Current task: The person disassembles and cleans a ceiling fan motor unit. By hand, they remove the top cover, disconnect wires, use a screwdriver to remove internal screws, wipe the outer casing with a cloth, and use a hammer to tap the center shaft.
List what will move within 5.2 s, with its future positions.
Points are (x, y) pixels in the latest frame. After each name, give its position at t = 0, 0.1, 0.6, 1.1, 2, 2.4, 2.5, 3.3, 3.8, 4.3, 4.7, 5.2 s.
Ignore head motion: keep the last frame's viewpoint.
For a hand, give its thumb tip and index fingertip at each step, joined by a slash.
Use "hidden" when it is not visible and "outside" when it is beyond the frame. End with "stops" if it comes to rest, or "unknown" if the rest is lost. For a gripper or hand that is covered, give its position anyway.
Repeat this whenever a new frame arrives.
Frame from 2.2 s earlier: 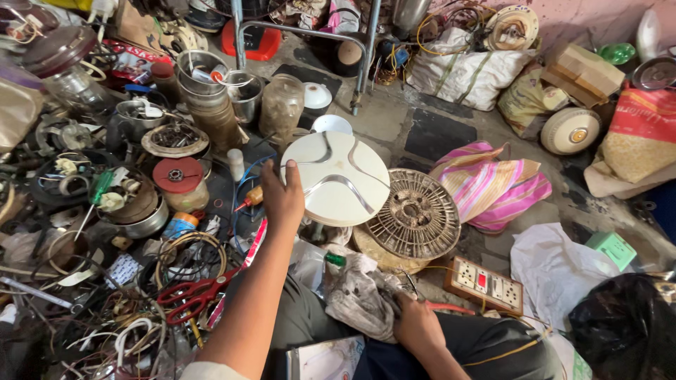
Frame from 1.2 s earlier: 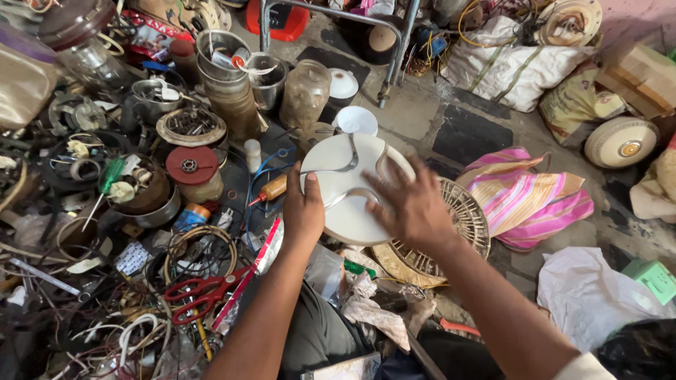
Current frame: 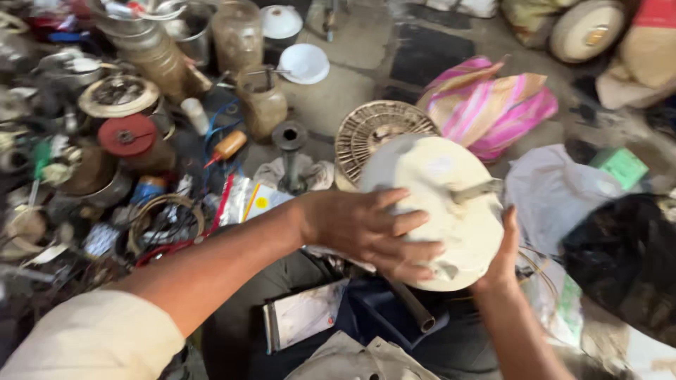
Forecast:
cream ceiling fan motor: (435, 211) (483, 213) (515, 223) (498, 220) (410, 170) (416, 175) (416, 174) (430, 177) (429, 167) (415, 151) stops
dirty whitish cloth rag: (356, 250) (356, 250) (343, 230) (299, 67) (350, 128) stops
plastic packet with red edge and yellow sticker: (254, 206) (254, 206) (254, 206) (254, 206) (254, 206) (254, 206) (254, 206) (254, 206) (254, 206) (254, 206) (250, 247) (239, 355)
metal-handled hammer: (408, 302) (408, 302) (408, 302) (408, 302) (408, 302) (408, 302) (408, 302) hidden hidden (407, 265) (417, 267) (413, 262)
left hand: (403, 252)/(435, 265) (407, 183)/(427, 168) (352, 231)/(353, 212) (343, 13)/outside (373, 129)/(376, 131) (375, 130)/(375, 123) (376, 128)/(377, 120) (373, 132)/(368, 131) (418, 167)/(417, 133) (217, 198)/(216, 188) (224, 253)/(202, 246) (245, 356)/(251, 352)
right hand: (517, 206)/(467, 192) (558, 249)/(515, 211) (614, 295)/(571, 239) (605, 283)/(563, 232) (468, 167)/(451, 169) (467, 163)/(456, 176) (468, 162)/(458, 176) (470, 173)/(464, 177) (432, 277)/(431, 271) (446, 291)/(447, 276) (457, 287)/(449, 270) (450, 274)/(445, 266)

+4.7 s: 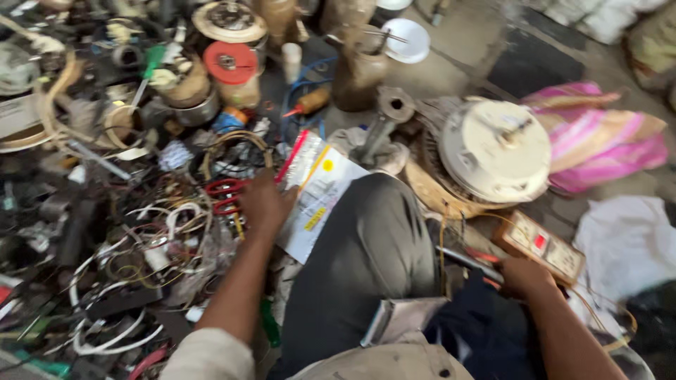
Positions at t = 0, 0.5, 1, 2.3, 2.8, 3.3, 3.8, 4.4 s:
plastic packet with red edge and yellow sticker: (317, 195) (282, 289) (291, 267) hidden hidden hidden hidden hidden
metal-handled hammer: (467, 262) (463, 258) (465, 260) (505, 243) stops
left hand: (295, 193)/(277, 180) (289, 292)/(292, 290) (308, 175)/(308, 174) (502, 104)/(497, 105) (507, 107)/(497, 95) (504, 112)/(495, 98) (503, 113)/(495, 100) (505, 113)/(500, 98)
right hand: (503, 291)/(496, 274) (496, 278)/(491, 270) (498, 273)/(491, 269) (595, 182)/(595, 179) (604, 180)/(606, 182) (595, 176)/(597, 171) stops

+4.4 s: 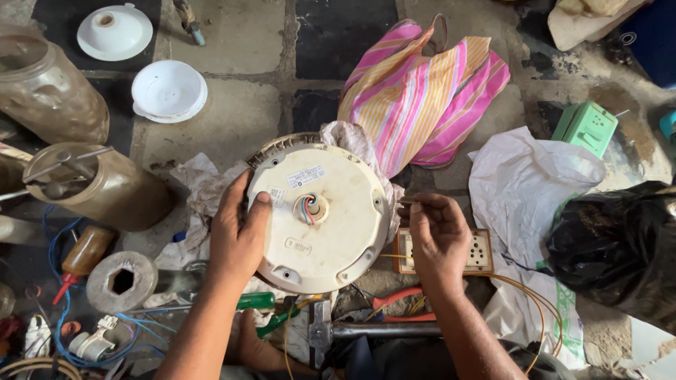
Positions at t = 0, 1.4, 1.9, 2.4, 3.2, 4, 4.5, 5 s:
cream ceiling fan motor: (317, 217) (316, 214) (326, 214) (329, 210) (339, 201) stops
small metal screw: (407, 203) (390, 189) hidden hidden hidden hidden hidden hidden
right hand: (416, 207)/(416, 198) (401, 197)/(405, 183) (390, 199)/(387, 186) stops

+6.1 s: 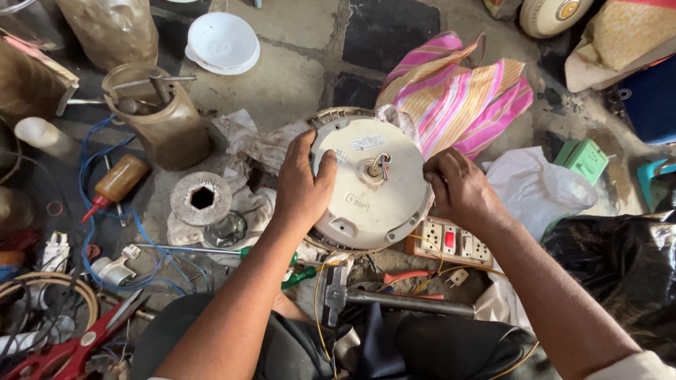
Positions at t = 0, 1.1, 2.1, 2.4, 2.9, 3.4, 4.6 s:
right hand: (429, 178)/(431, 169) (378, 231)/(379, 220) (343, 233)/(343, 226) (355, 239)/(352, 231) (365, 240)/(355, 229) (359, 242)/(352, 230) (357, 243)/(353, 230)

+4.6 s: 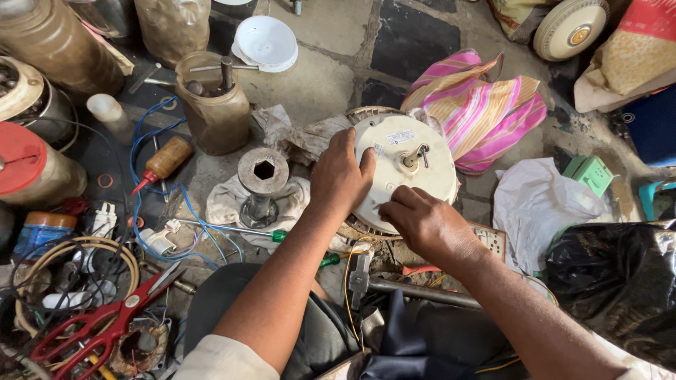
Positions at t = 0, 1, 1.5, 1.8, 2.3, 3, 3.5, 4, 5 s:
right hand: (388, 223)/(385, 210) (391, 226)/(385, 211) (394, 224)/(387, 212) (395, 224)/(387, 211) (393, 225)/(386, 208) (403, 228)/(387, 209) (397, 228)/(387, 215) stops

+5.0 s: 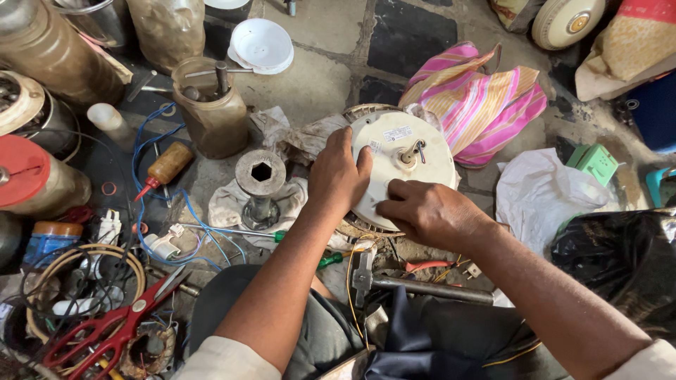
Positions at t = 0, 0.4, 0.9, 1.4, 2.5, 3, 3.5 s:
right hand: (390, 221)/(383, 210) (393, 219)/(387, 209) (399, 217)/(393, 209) (401, 220)/(388, 209) (405, 221)/(392, 209) (416, 237)/(387, 208) (408, 223)/(375, 206)

